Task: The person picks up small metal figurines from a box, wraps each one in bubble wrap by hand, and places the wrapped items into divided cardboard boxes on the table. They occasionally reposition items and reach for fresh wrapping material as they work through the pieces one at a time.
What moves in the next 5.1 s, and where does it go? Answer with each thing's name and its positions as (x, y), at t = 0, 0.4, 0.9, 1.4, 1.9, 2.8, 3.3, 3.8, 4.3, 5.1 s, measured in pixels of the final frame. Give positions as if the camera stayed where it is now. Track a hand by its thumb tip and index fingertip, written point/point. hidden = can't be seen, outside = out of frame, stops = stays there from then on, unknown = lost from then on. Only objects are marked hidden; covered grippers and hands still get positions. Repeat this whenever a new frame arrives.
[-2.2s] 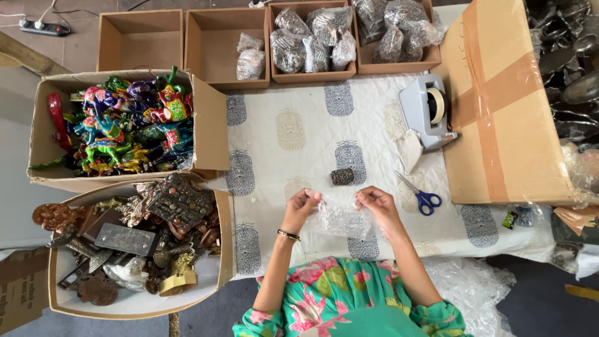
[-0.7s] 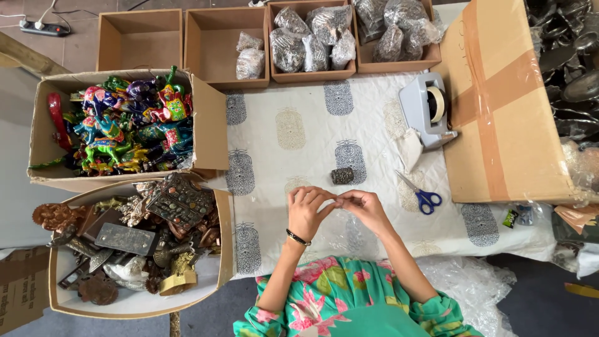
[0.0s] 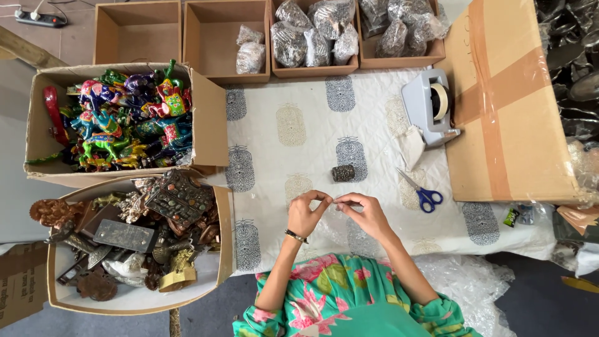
clear bubble wrap piece: (343, 222) (342, 224) (342, 224) (342, 225) (362, 228) (338, 228) (349, 231) (449, 245) (451, 232) (353, 235)
left hand: (328, 198)/(327, 197) (329, 204)/(328, 204) (330, 203)/(328, 203) (326, 199)/(324, 198) (288, 188)/(285, 187) (323, 203)/(318, 203) (327, 204)/(330, 202) (335, 214)/(336, 208) (329, 210)/(330, 207) (339, 206)/(349, 203)
right hand: (342, 206)/(337, 201) (340, 209)/(336, 205) (339, 208)/(336, 204) (340, 205)/(335, 200) (358, 203)/(354, 198) (328, 215)/(332, 202) (347, 200)/(347, 202) (487, 218)/(489, 222) (503, 208)/(507, 206) (356, 206)/(353, 178)

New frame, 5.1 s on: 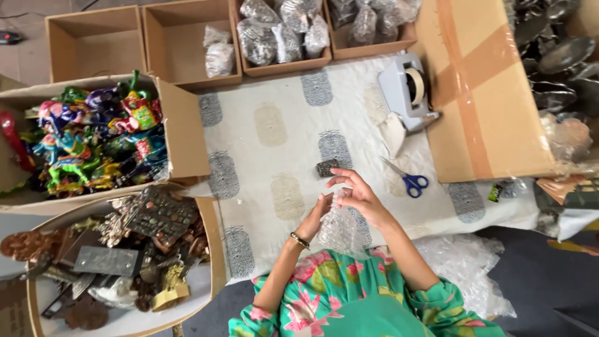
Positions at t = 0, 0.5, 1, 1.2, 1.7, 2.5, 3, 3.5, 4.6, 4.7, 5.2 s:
clear bubble wrap piece: (341, 227) (330, 215) (325, 211) (324, 211) (334, 215) (336, 217) (335, 219) (338, 217) stops
left hand: (324, 199)/(335, 194) (297, 196)/(289, 179) (297, 197)/(298, 191) (297, 197)/(297, 194) (314, 202)/(301, 188) (322, 203)/(321, 196) (323, 203)/(323, 201) (312, 196)/(310, 194) (327, 204)/(325, 201) stops
right hand: (339, 199)/(334, 171) (347, 209)/(344, 194) (336, 211)/(333, 197) (330, 209)/(330, 197) (334, 199)/(332, 198) (338, 195)/(335, 195) (337, 197)/(334, 200) (379, 188)/(377, 188) (459, 178)/(460, 174) (451, 175)/(460, 174) (377, 186)/(377, 180)

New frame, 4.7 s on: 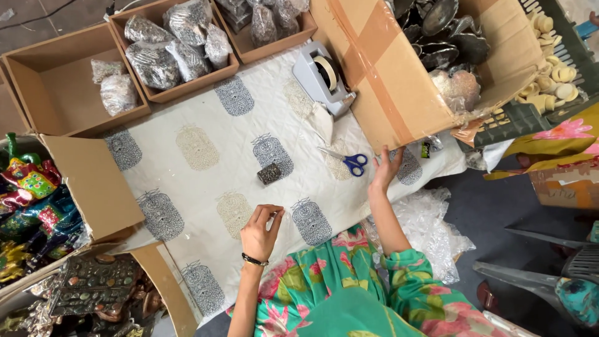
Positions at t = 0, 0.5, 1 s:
left hand: (282, 213)/(279, 211) (279, 211)/(275, 210) (263, 210)/(261, 210)
right hand: (391, 148)/(400, 144) (328, 178)/(327, 172) (301, 215)/(294, 203)

